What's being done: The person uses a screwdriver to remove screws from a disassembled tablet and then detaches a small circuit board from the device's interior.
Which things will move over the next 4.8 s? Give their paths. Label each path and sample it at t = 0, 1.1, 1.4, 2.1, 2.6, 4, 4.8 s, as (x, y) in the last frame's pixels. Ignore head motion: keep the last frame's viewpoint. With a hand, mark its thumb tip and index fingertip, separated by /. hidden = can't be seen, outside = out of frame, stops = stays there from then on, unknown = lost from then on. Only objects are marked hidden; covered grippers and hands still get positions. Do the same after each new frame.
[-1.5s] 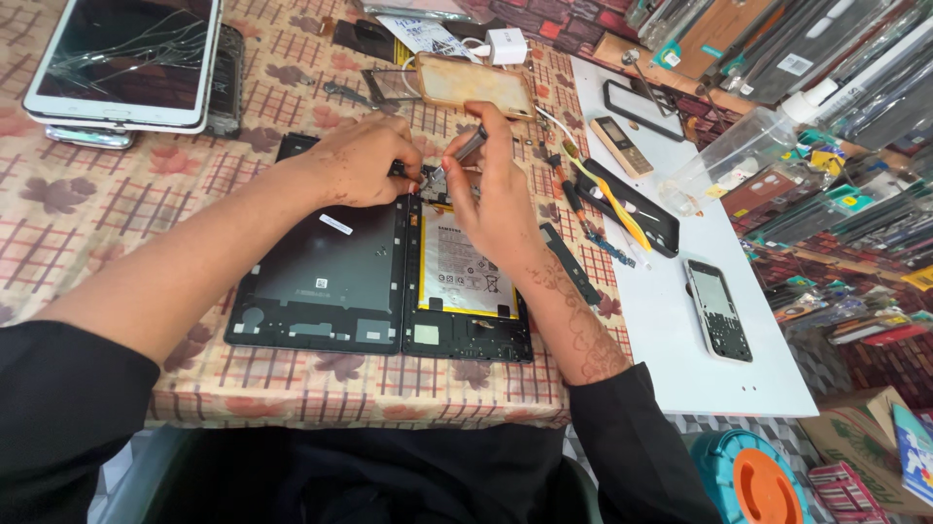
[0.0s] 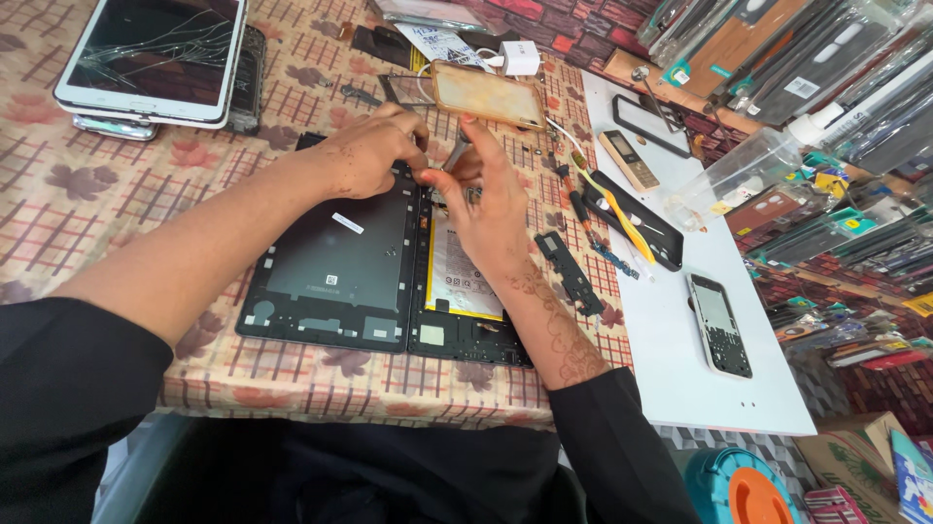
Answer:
silver precision screwdriver: (453, 157) (456, 148) (467, 140) (462, 138) (473, 155) stops
left hand: (382, 177)/(420, 179) (387, 177)/(419, 184) (389, 177)/(419, 186) (391, 180)/(422, 184) (386, 162)/(420, 153) (374, 177)/(386, 154) (393, 186)/(402, 176)
right hand: (429, 172)/(468, 115) (447, 169)/(481, 112) (452, 165)/(496, 100) (444, 161)/(490, 101) (448, 177)/(501, 121) (446, 172)/(499, 128) (444, 175)/(498, 130)

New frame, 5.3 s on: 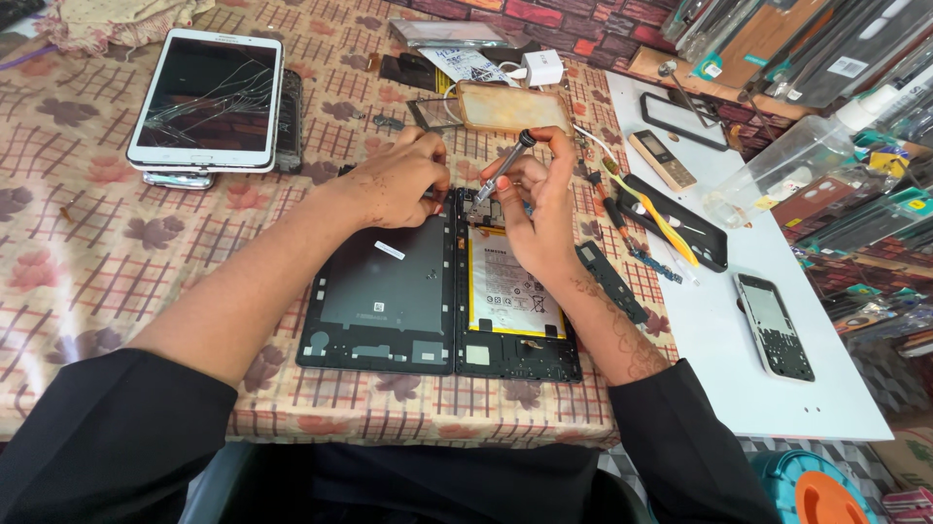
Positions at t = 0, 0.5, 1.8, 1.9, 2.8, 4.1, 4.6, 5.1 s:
silver precision screwdriver: (501, 169) (504, 169) (497, 181) (497, 181) (498, 178) (523, 167) (513, 167) (501, 167)
left hand: (431, 213)/(440, 197) (435, 216)/(434, 192) (439, 212)/(436, 180) stops
right hand: (501, 179)/(531, 133) (495, 179)/(537, 134) (478, 193)/(530, 159) (479, 193)/(531, 159) (480, 189)/(531, 153) (502, 173)/(558, 143) (495, 176)/(547, 144) (490, 180)/(526, 144)

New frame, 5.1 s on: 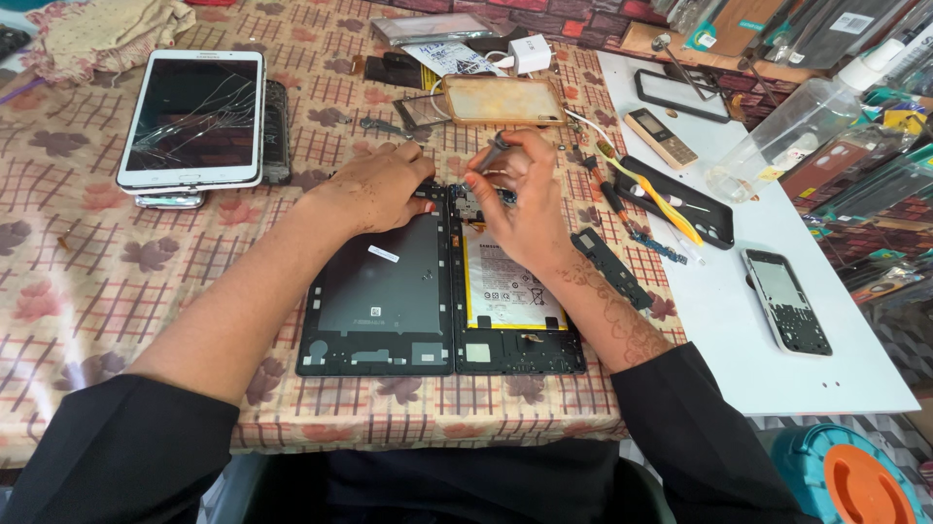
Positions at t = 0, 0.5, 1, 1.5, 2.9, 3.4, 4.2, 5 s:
left hand: (428, 211)/(427, 177) (411, 197)/(428, 179) (440, 202)/(458, 171) (431, 207)/(454, 180) (411, 193)/(421, 181) (397, 185)/(414, 179) (410, 192)/(426, 177) (421, 188)/(428, 182)
right hand: (475, 176)/(507, 137) (478, 178)/(508, 131) (460, 177)/(495, 130) (480, 179)/(498, 119) (471, 174)/(516, 126) (469, 184)/(513, 128) (479, 173)/(518, 120) (467, 185)/(515, 134)

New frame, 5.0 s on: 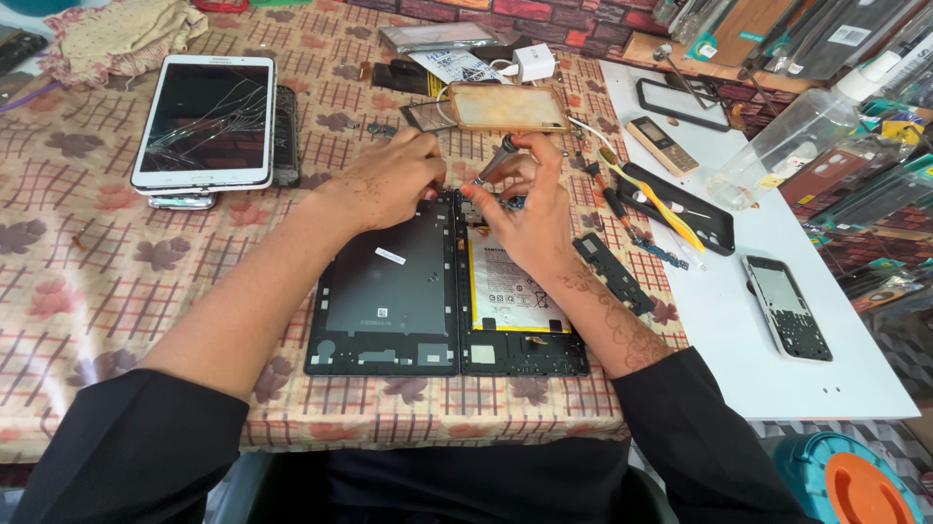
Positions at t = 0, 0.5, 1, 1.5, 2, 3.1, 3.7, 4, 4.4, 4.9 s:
silver precision screwdriver: (491, 166) (488, 166) (490, 165) (488, 169) (488, 169) (487, 164) (488, 163) (472, 174) (472, 174) (486, 167)
left hand: (427, 192)/(434, 186) (393, 188)/(415, 165) (406, 190)/(421, 174) (406, 195)/(430, 177) (462, 247)/(469, 184) (460, 249)/(456, 199) (461, 247)/(458, 196) (452, 268)/(458, 196) (453, 273)/(457, 189) (426, 204)/(427, 171)
right hand: (472, 189)/(521, 139) (480, 184)/(515, 139) (480, 179)/(520, 135) (474, 183)/(518, 138) (474, 182)/(519, 135) (477, 179)/(512, 129) (471, 186)/(521, 130) (464, 192)/(498, 143) (461, 192)/(493, 142) (471, 182)/(515, 135)

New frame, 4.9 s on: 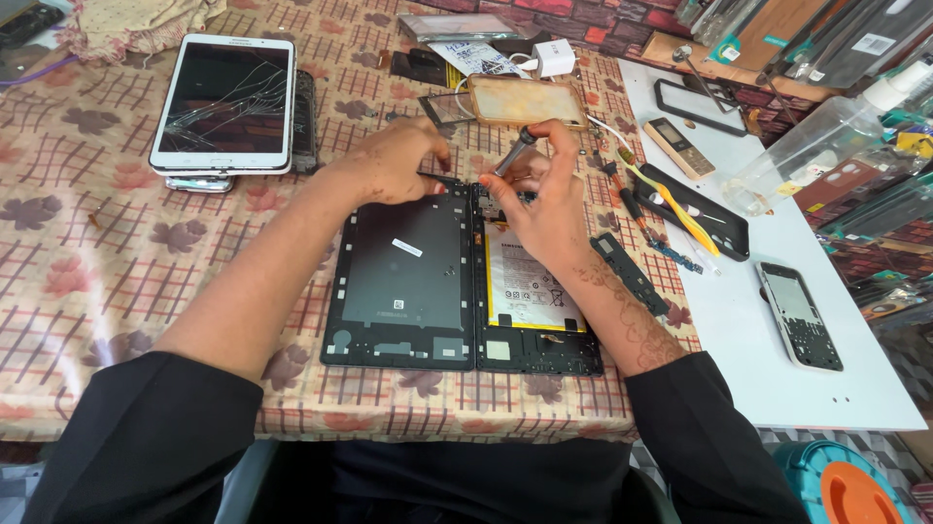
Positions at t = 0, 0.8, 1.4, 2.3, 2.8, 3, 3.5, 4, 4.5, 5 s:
silver precision screwdriver: (506, 162) (502, 172) (509, 168) (569, 148) (568, 148) (567, 148) (565, 149) (563, 149) (551, 143) (550, 144)
left hand: (441, 196)/(443, 163) (431, 200)/(432, 160) (432, 202)/(433, 167) (481, 225)/(492, 194) (490, 230)/(494, 199) stops
right hand: (489, 176)/(538, 130) (486, 192)/(536, 135) (492, 185)/(547, 132) (553, 153)/(609, 120) (550, 156)/(605, 122) (551, 155)/(604, 122) (551, 159)/(604, 122) (544, 154)/(600, 114) (530, 158)/(583, 105) (531, 158)/(584, 106)

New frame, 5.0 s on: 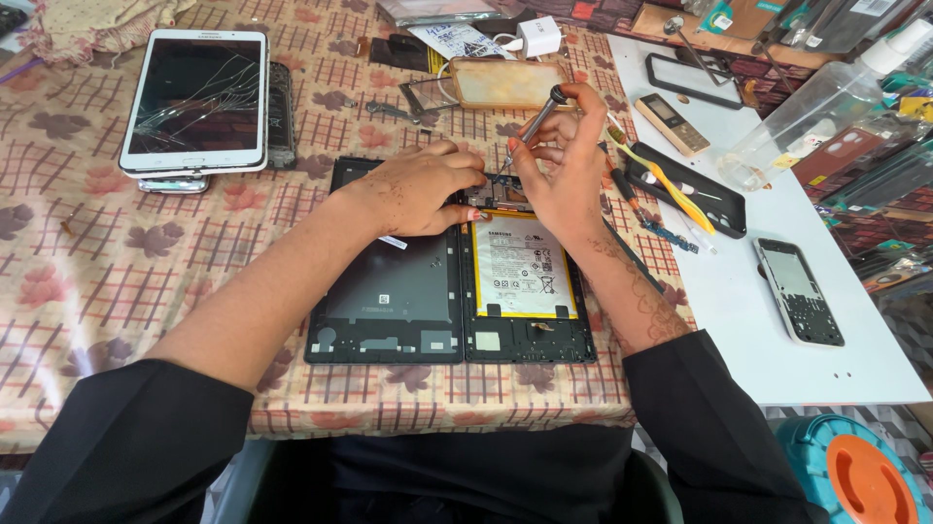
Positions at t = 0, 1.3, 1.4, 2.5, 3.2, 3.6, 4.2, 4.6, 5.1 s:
silver precision screwdriver: (534, 125) (528, 131) (523, 130) (531, 124) (523, 128) (521, 128) (514, 128) (516, 127) (525, 130)
right hand: (515, 141)/(566, 84) (517, 140)/(558, 90) (510, 146)/(553, 96) (522, 142)/(561, 84) (507, 150)/(551, 88) (502, 149)/(547, 89) (515, 153)/(543, 89) (515, 148)/(546, 85) (522, 146)/(556, 87)

